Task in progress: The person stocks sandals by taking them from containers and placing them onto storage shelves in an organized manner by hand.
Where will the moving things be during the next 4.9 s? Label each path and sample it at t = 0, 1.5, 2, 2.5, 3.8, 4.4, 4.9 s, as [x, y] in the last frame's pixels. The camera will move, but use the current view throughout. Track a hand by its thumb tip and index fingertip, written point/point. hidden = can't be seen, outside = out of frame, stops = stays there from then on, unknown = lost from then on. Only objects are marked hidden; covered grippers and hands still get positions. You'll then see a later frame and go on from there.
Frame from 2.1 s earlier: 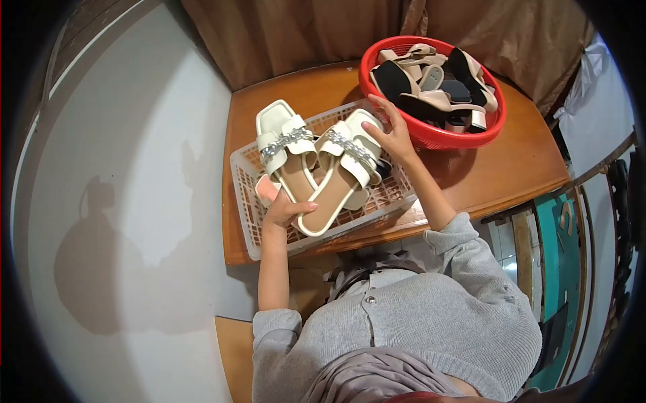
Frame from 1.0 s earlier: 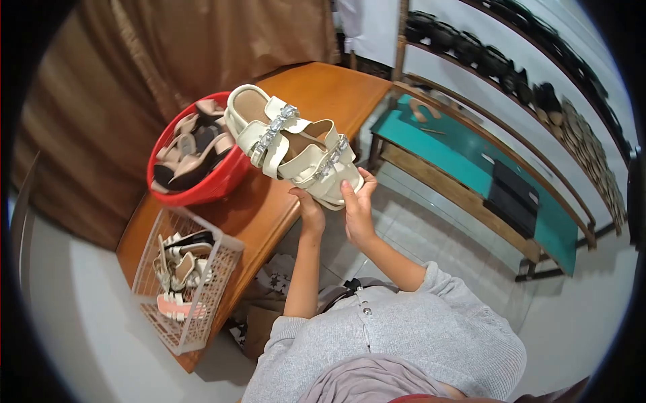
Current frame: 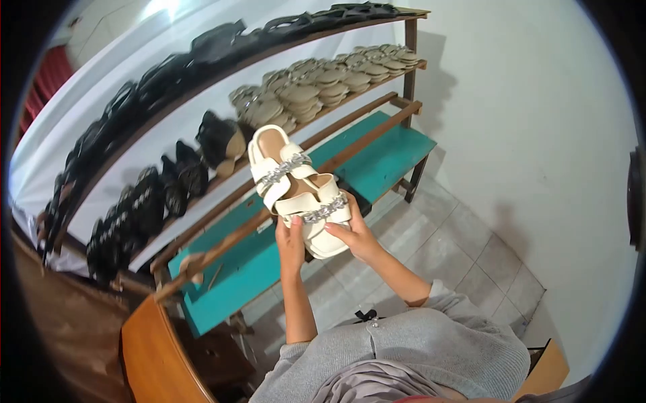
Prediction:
cream sandal with silver chain: [282, 173] [335, 59] [321, 52] hidden hidden hidden hidden
cream sandal with silver chain: [316, 214] [348, 73] [331, 64] hidden hidden hidden hidden
left hand: [296, 213]/[295, 201] [327, 68]/[320, 61] [332, 103]/[318, 83] [284, 243]/[248, 233] unknown
right hand: [324, 226]/[334, 190] [352, 69]/[355, 52] [341, 99]/[327, 79] [289, 238]/[250, 228] unknown

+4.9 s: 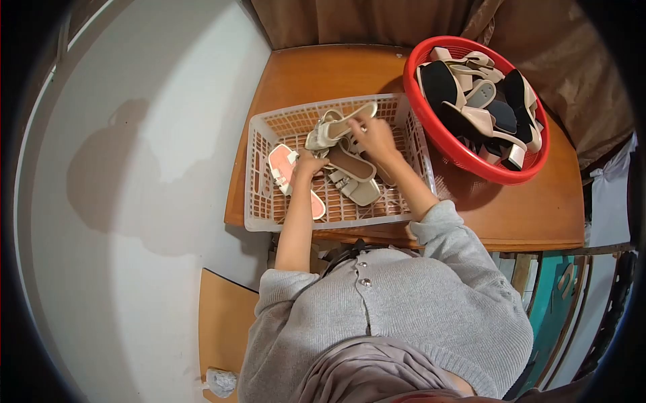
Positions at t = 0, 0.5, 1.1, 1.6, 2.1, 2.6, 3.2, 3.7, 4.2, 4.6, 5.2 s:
cream sandal with silver chain: [317, 144] [299, 142] [312, 115] [294, 116] [358, 106] [477, 136] [543, 374] outside hidden hidden hidden
cream sandal with silver chain: [345, 122] [370, 127] [344, 180] [330, 166] [370, 162] [447, 197] [500, 390] outside outside hidden hidden
left hand: [330, 160]/[312, 151] [284, 137]/[291, 130] [308, 129]/[307, 119] [304, 132]/[302, 127] [329, 130]/[351, 125] [436, 209]/[438, 143] [496, 386]/[528, 349] outside outside unknown
right hand: [352, 123]/[355, 120] [394, 98]/[399, 86] [328, 131]/[332, 116] [339, 182]/[335, 136] [373, 160]/[380, 120] [450, 197]/[482, 171] [499, 388]/[526, 389] outside unknown

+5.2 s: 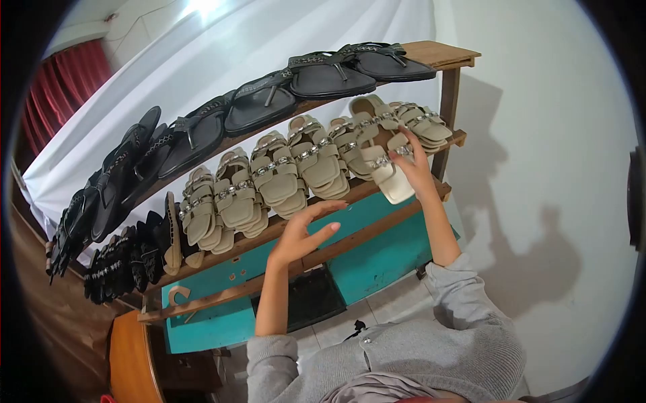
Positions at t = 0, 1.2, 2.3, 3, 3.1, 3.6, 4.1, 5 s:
cream sandal with silver chain: [376, 128] [340, 127] hidden hidden hidden hidden hidden hidden
cream sandal with silver chain: [390, 166] [358, 152] hidden hidden hidden hidden hidden hidden
left hand: [337, 225]/[341, 205] [331, 189]/[306, 162] outside unknown
right hand: [390, 153]/[399, 128] [349, 146]/[350, 122] outside/[135, 399] unknown

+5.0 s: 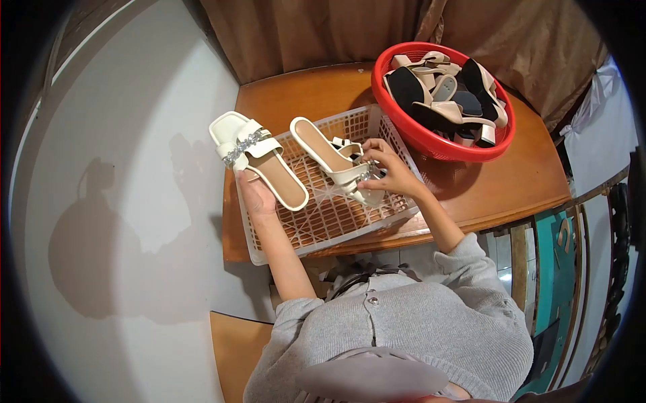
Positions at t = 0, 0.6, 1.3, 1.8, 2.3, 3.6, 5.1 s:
cream chain sandal with pink sole: [257, 159] [399, 131] [550, 220] [580, 337] hidden hidden hidden
cream sandal with silver chain: [337, 161] [427, 177] [545, 275] [559, 363] hidden hidden hidden
left hand: [238, 169]/[247, 151] [377, 135]/[397, 127] [550, 241]/[550, 228] [577, 347]/[586, 328] unknown
right hand: [360, 189]/[362, 165] [421, 189]/[433, 168] [546, 271]/[568, 255] [562, 362]/[571, 361] unknown

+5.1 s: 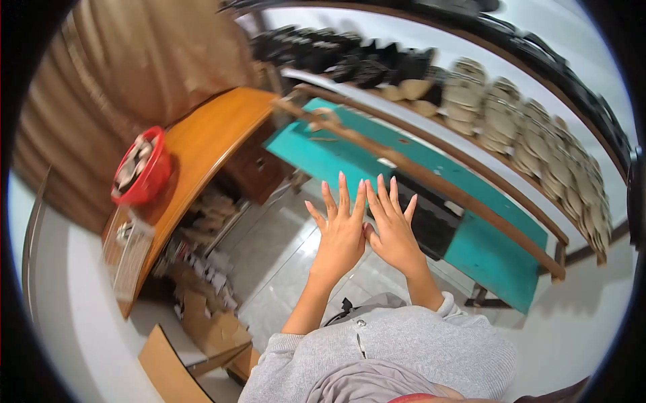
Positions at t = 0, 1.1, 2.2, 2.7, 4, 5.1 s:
cream cross-strap sandal with black sole: [114, 227] [114, 227] [126, 235] [117, 251] [138, 216] [229, 225]
cream cross-strap sandal with black sole: [114, 220] [114, 220] [126, 229] [110, 229] [119, 175] [199, 177]
left hand: [358, 225]/[362, 184] [145, 247]/[130, 234] [125, 240]/[118, 231] [113, 254]/[111, 253] [130, 204]/[132, 201] [226, 205]/[235, 210]
right hand: [370, 225]/[368, 183] [142, 240]/[128, 229] [126, 226]/[122, 224] [109, 225]/[107, 224] [117, 178]/[116, 176] [219, 150]/[225, 139]

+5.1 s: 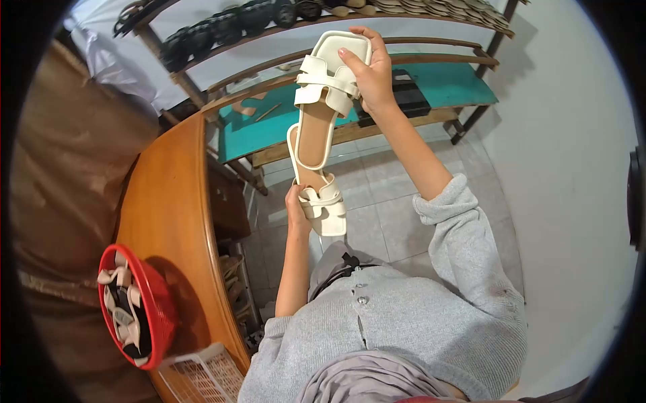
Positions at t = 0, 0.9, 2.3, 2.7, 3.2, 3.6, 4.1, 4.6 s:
cream cross-strap sandal with black sole: [320, 196] [360, 95] [499, 28] [517, 27] [526, 30] [523, 27] [519, 25] [513, 26]
cream cross-strap sandal with black sole: [326, 99] [371, 59] [499, 15] [520, 15] [521, 14] [516, 12] [513, 12] [509, 13]
left hand: [298, 182]/[307, 181] [346, 82]/[361, 96] [488, 34]/[485, 33] [508, 31]/[506, 21] [513, 29]/[511, 23] [515, 28]/[518, 22] [505, 26]/[507, 20] [504, 27]/[507, 23]
right hand: [340, 50]/[350, 31] [379, 56]/[383, 48] [502, 37]/[503, 38] [519, 38]/[522, 38] [521, 29]/[521, 22] [516, 22]/[514, 16] [511, 21]/[509, 15] [506, 20]/[506, 20]

